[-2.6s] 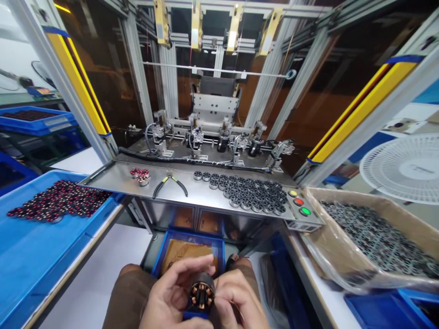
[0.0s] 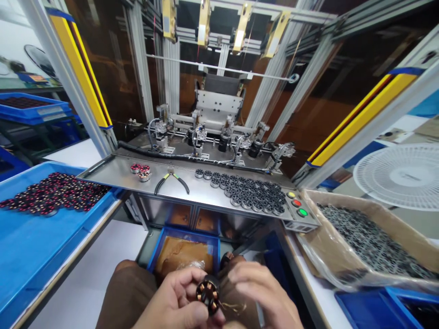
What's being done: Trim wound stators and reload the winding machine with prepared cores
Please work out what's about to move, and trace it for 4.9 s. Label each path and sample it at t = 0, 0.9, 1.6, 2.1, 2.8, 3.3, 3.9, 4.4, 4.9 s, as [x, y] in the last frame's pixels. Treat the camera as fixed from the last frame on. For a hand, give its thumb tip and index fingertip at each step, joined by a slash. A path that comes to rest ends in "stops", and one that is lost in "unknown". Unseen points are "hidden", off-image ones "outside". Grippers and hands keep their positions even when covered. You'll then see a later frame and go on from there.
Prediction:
copper-wound stator: [208, 293] [217, 285] [213, 291] [216, 276] [221, 283] [212, 280] [208, 280] [195, 311] [152, 292]
left hand: [207, 312]/[215, 296] [213, 304]/[221, 286] [207, 324]/[197, 277] [215, 299]/[210, 275] [206, 302]/[198, 240] [209, 297]/[217, 265] [202, 290]/[218, 275] [192, 320]/[212, 295] [153, 308]/[160, 281]
right hand: outside/[235, 295] [238, 303]/[229, 304] [237, 282]/[232, 298] [233, 288]/[233, 310] [212, 309]/[220, 271] [228, 295]/[229, 282] [247, 311]/[246, 281] [237, 277]/[232, 274] [185, 268]/[185, 278]

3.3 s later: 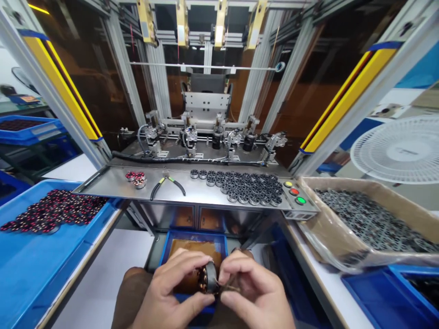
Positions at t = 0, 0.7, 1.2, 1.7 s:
copper-wound stator: [208, 279] [204, 280] [192, 311] [149, 297]
left hand: [208, 295]/[212, 263] [200, 289]/[213, 274] [192, 320]/[207, 293] [153, 313]/[155, 285]
right hand: [223, 292]/[224, 279] [242, 305]/[242, 276] [232, 273]/[227, 271] [181, 270]/[181, 280]

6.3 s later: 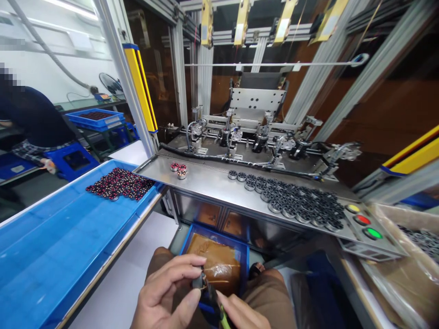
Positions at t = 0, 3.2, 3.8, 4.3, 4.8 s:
copper-wound stator: [199, 279] [98, 268] [121, 198] [116, 197] hidden
green and black cutting pliers: hidden [229, 206] [203, 175] stops
left hand: [198, 288]/[199, 275] [90, 270]/[92, 252] [125, 199]/[124, 193] [125, 192]/[123, 185] [179, 161]/[180, 158]

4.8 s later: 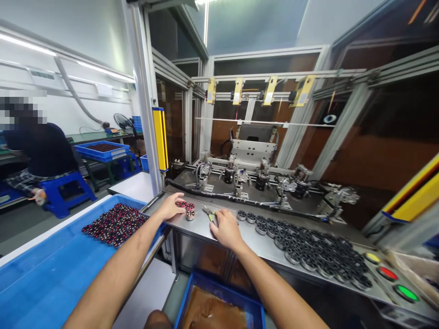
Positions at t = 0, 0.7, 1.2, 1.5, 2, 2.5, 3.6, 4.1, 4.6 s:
red-wound stator: [180, 204] outside outside outside outside outside outside outside outside
green and black cutting pliers: [211, 217] [217, 223] stops
left hand: [187, 200]/[187, 196] outside/[197, 321] outside outside outside outside outside outside outside
right hand: [212, 222]/[214, 216] outside outside outside outside outside outside outside outside

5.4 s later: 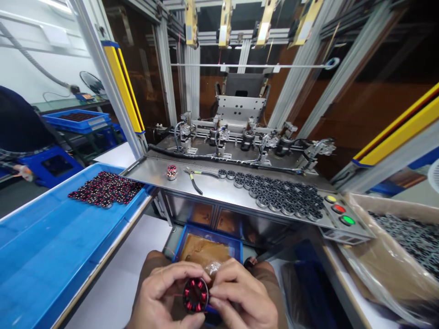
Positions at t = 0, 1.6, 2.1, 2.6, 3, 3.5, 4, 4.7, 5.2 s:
red-wound stator: [196, 294] [205, 298] [204, 284] [207, 287] [207, 299] [210, 294] [210, 299] [208, 302] [210, 305]
left hand: [205, 312]/[205, 273] [215, 327]/[201, 280] [198, 318]/[211, 264] [180, 304]/[201, 285] [185, 326]/[204, 281] [212, 328]/[202, 289] [211, 315]/[201, 284] [200, 312]/[196, 286] unknown

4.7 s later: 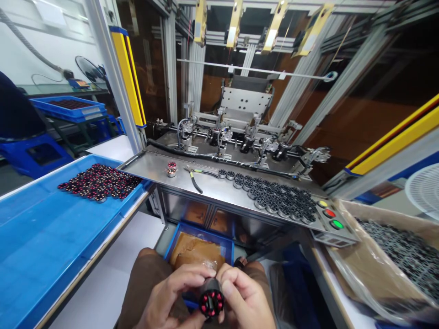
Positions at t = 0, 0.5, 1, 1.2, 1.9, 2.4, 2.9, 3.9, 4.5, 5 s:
red-wound stator: [211, 299] [216, 301] [226, 303] [224, 299] [217, 307] [214, 291] [219, 283] [222, 277] [210, 265] [222, 285]
right hand: [226, 280]/[221, 299] [235, 301]/[230, 304] outside/[260, 304] outside/[251, 297] [237, 313]/[229, 317] [236, 290]/[232, 302] [243, 280]/[239, 294] [247, 278]/[243, 292] [231, 282]/[212, 292] [220, 297]/[227, 272]

